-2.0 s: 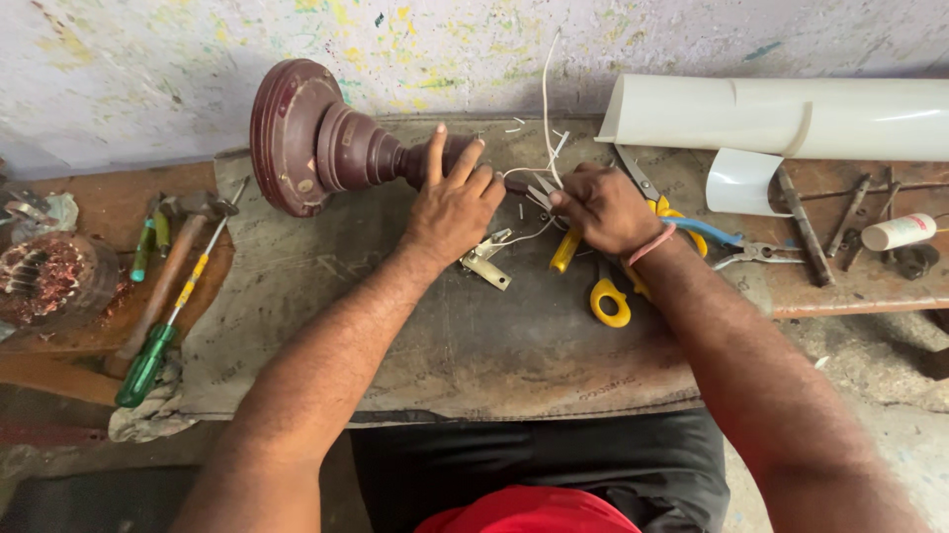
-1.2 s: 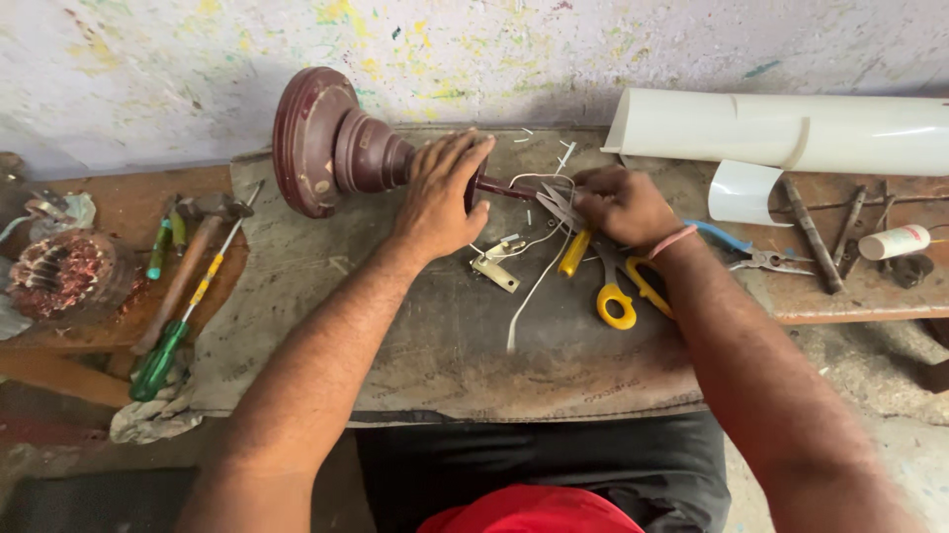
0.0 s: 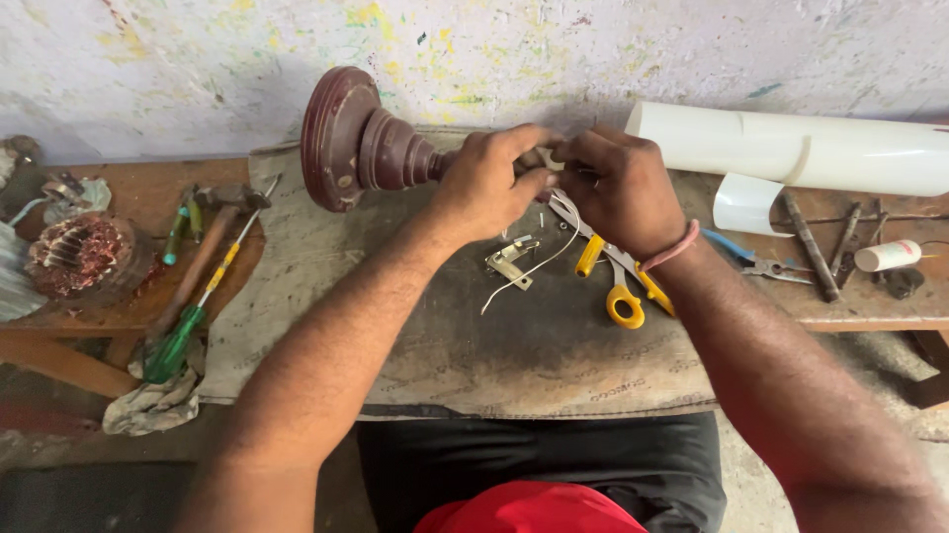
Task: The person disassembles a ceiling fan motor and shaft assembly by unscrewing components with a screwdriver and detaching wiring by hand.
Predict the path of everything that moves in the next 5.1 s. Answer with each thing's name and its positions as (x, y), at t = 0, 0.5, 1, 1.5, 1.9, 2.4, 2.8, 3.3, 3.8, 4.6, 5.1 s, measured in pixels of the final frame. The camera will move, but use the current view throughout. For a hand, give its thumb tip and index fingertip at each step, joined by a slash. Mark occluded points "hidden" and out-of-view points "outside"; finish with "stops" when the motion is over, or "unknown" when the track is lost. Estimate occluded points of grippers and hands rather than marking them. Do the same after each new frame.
white electrical wires: (552, 166) (531, 181) (535, 184) (516, 200) (527, 177) (502, 189) (515, 192) (510, 191) (516, 198) (524, 201) (558, 247)
left hand: (552, 181)/(558, 144) (515, 181)/(514, 161) (525, 183)/(516, 189) (508, 185)/(505, 183) (516, 184)/(504, 181) (486, 176)/(482, 176) (511, 188)/(504, 183) (494, 159)/(488, 162) (506, 185)/(491, 189) (503, 197)/(498, 195) (526, 187)/(515, 182)
right hand: (560, 172)/(563, 160) (544, 172)/(544, 168) (563, 168)/(562, 164) (533, 191)/(530, 183) (563, 177)/(556, 160) (626, 162)/(625, 101) (530, 186)/(537, 190) (550, 176)/(568, 184) (557, 207)/(563, 199) stops

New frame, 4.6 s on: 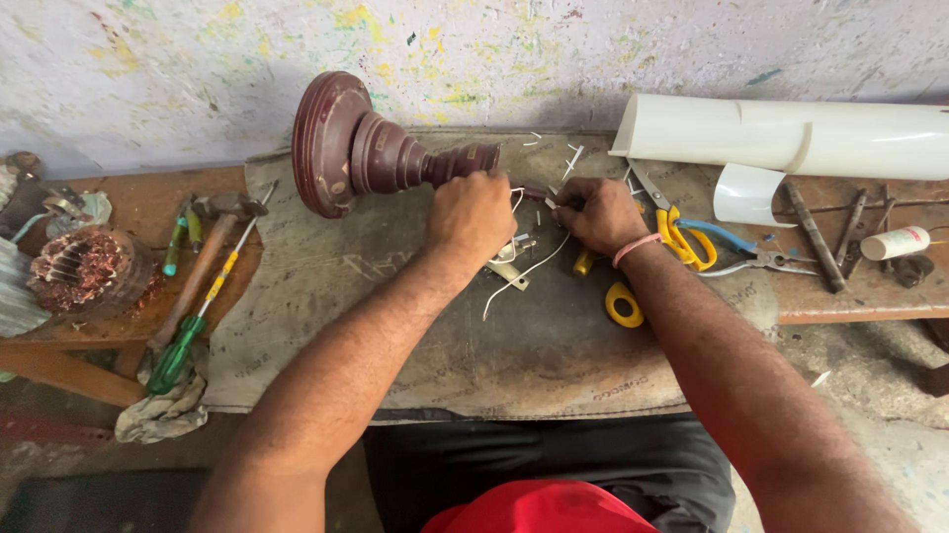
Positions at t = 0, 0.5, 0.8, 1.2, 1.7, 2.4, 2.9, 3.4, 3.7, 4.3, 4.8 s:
maroon stepped canopy cup: (466, 163) (466, 163) (466, 163) (466, 163) (458, 167) (449, 171) stops
white electrical wires: (522, 200) (560, 245) (560, 245) (560, 227) (550, 237) (569, 225) (568, 221) (571, 220) (579, 209) (565, 221) (567, 224)
left hand: (500, 197)/(494, 195) (523, 186)/(512, 181) (522, 187)/(511, 189) (521, 177)/(533, 166) (509, 156)/(497, 147) (541, 203)/(513, 181) (510, 178)/(515, 170) (520, 179)/(524, 175) (524, 193)/(522, 176) (522, 186)/(520, 180) (519, 184)/(517, 185)
right hand: (559, 214)/(562, 203) (562, 208)/(564, 203) (565, 202)/(562, 190) (565, 204)/(557, 194) (600, 199)/(591, 191) (656, 207)/(643, 188) (568, 206)/(558, 199) (598, 216)/(580, 210) (620, 207)/(608, 206) (574, 211)/(553, 202) (588, 220)/(568, 215)

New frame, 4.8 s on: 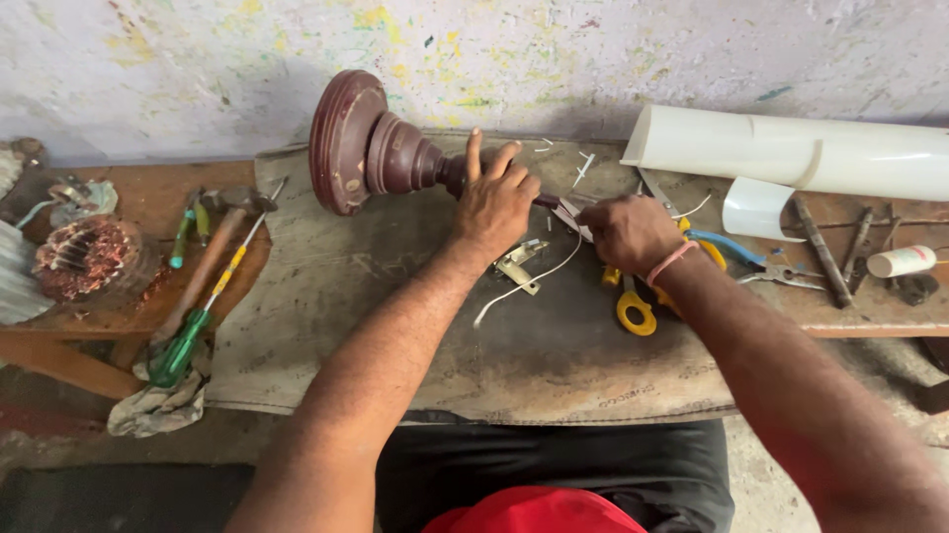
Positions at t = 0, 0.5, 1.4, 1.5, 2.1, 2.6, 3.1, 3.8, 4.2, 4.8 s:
maroon fan motor with shaft: (348, 142) (343, 141) (349, 119) (347, 121) (346, 116) (348, 115) (346, 114) (351, 119) (332, 140) (324, 137)
maroon stepped canopy cup: (460, 175) (460, 171) (473, 164) (471, 164) (468, 188) (472, 197) (474, 196) (487, 186) (492, 167) (506, 163)
maroon stepped canopy cup: (403, 157) (398, 156) (398, 152) (395, 151) (386, 149) (387, 152) (389, 153) (391, 150) (381, 148) (367, 146)
white electrical wires: (580, 230) (585, 219) (500, 274) (500, 274) (500, 274) (500, 274) (500, 274) (607, 218) (603, 193) (535, 167)
left hand: (531, 188)/(528, 189) (525, 202)/(539, 159) (360, 77)/(319, 77) (359, 77)/(319, 78) (354, 76)/(315, 76) (352, 76)/(314, 75) (354, 78)/(316, 76) (363, 77)/(329, 64) (476, 198)/(483, 114) (466, 159)/(466, 128)
right hand: (598, 226)/(577, 221) (623, 226)/(619, 219) (445, 194)/(455, 149) (451, 179)/(455, 149) (446, 207)/(460, 170) (449, 217)/(462, 177) (451, 216)/(466, 176) (515, 199)/(527, 174) (524, 165)/(532, 151) (524, 174)/(531, 150)

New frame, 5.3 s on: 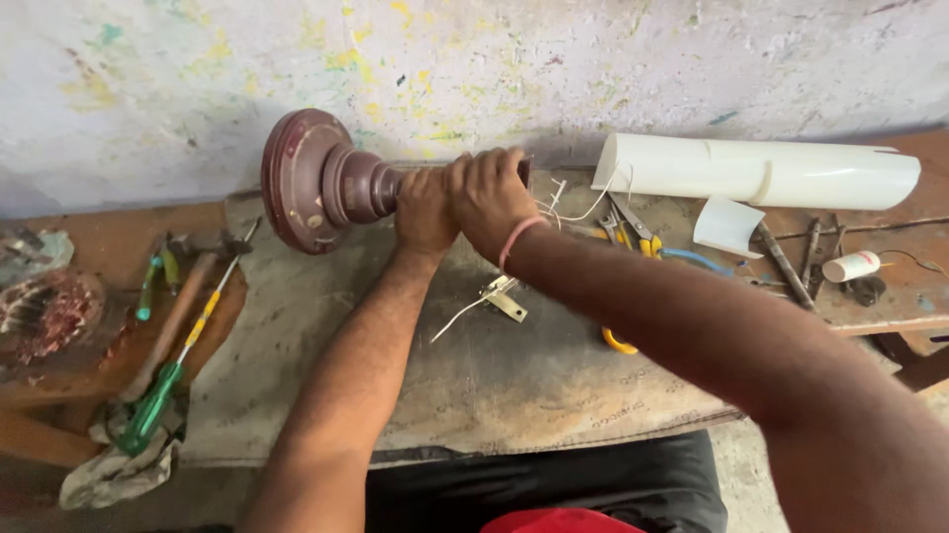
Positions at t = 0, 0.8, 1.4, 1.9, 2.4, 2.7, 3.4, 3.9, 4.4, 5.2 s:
maroon stepped canopy cup: (501, 178) (517, 198) (525, 203) (549, 202) (559, 208) (568, 225) (742, 134) (765, 158) (659, 215) (653, 200)
left hand: (464, 183)/(463, 160) (458, 191)/(460, 170) (453, 188)/(456, 169) (457, 195)/(463, 168) (457, 199)/(459, 170) (461, 195)/(458, 166) (452, 177)/(451, 161) (453, 171)/(446, 161) (450, 157)/(441, 155) (463, 170)/(446, 162)
right hand: (468, 209)/(475, 159) (494, 217)/(503, 184) (508, 223)/(515, 182) (526, 223)/(537, 188) (534, 231)/(544, 194) (541, 237)/(550, 219) (711, 164)/(720, 114) (754, 172)/(791, 125) (697, 178)/(681, 195) (488, 307)/(492, 273)

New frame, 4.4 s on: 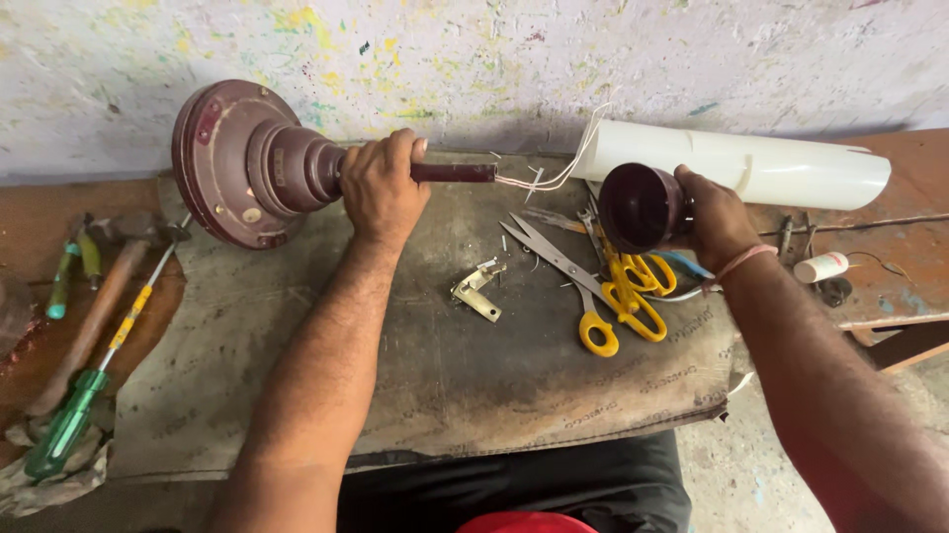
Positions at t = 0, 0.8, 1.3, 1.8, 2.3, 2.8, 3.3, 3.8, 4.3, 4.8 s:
maroon fan motor with shaft: (239, 164) (246, 168) (249, 170) (266, 165) (261, 159) (272, 165) stops
maroon stepped canopy cup: (300, 169) (306, 175) (312, 177) (331, 176) (335, 185) (383, 203) (405, 203) stops
small metal bracket: (477, 292) (464, 292) (551, 245) (568, 239) stops
left hand: (421, 139)/(410, 138) (435, 155)/(416, 146) (437, 161)/(422, 150) (435, 184)/(440, 153) (332, 233)/(361, 137) (373, 212)/(409, 159) (405, 220)/(439, 168) (422, 220)/(447, 172) (369, 210)/(366, 174) (385, 179)/(374, 176)
right hand: (684, 168)/(665, 185) (463, 306)/(467, 270) (545, 255)/(556, 224) (462, 213)/(465, 180) (461, 217)/(472, 192) (458, 227)/(480, 225) (457, 225)/(476, 216) (458, 221)/(476, 219) (457, 220)/(473, 205) (435, 248)/(451, 185)

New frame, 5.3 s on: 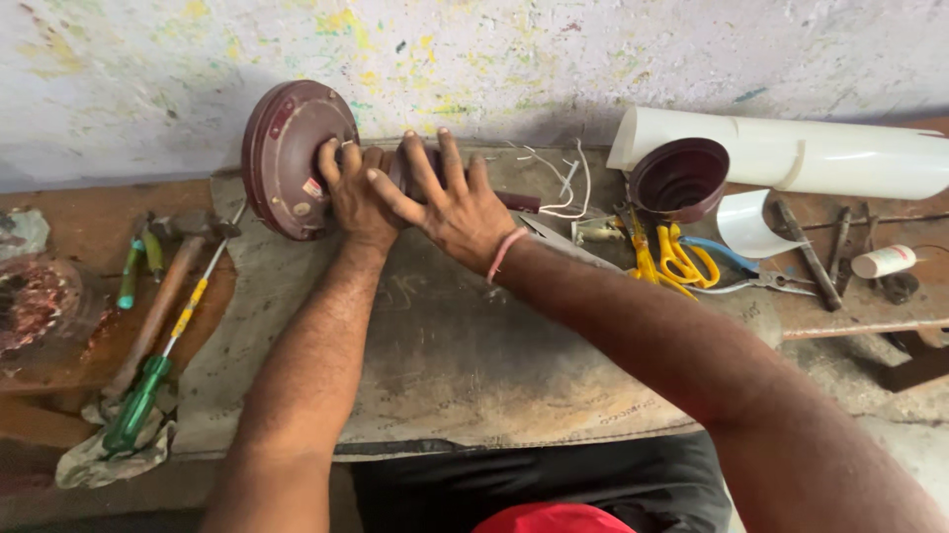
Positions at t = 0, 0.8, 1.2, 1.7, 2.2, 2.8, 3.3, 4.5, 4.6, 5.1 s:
maroon fan motor with shaft: (301, 160) (301, 161) (305, 155) (307, 157) (305, 158) (308, 159) (280, 157) (290, 158) (292, 160) (318, 157)
maroon stepped canopy cup: (678, 181) (678, 181) (678, 181) (678, 181) (678, 181) (678, 181) (678, 181) (678, 181) (711, 209) (596, 176)
maroon stepped canopy cup: (433, 184) (447, 201) (459, 203) (481, 218) (488, 219) (511, 226) (651, 146) (757, 181) (746, 174) (607, 136)
left hand: (410, 161)/(394, 152) (414, 165)/(402, 173) (412, 163)/(400, 174) (420, 164)/(400, 178) (415, 165)/(396, 181) (410, 161)/(391, 177) (387, 143)/(369, 159) (404, 156)/(380, 174) (408, 160)/(384, 175) (425, 184)/(410, 185)
right hand: (425, 206)/(370, 175) (443, 237)/(408, 164) (449, 238)/(455, 158) (472, 240)/(467, 172) (486, 263)/(473, 176) (514, 258)/(506, 185) (647, 211)/(624, 88) (730, 246)/(766, 217) (728, 224)/(757, 207) (608, 191)/(640, 147)

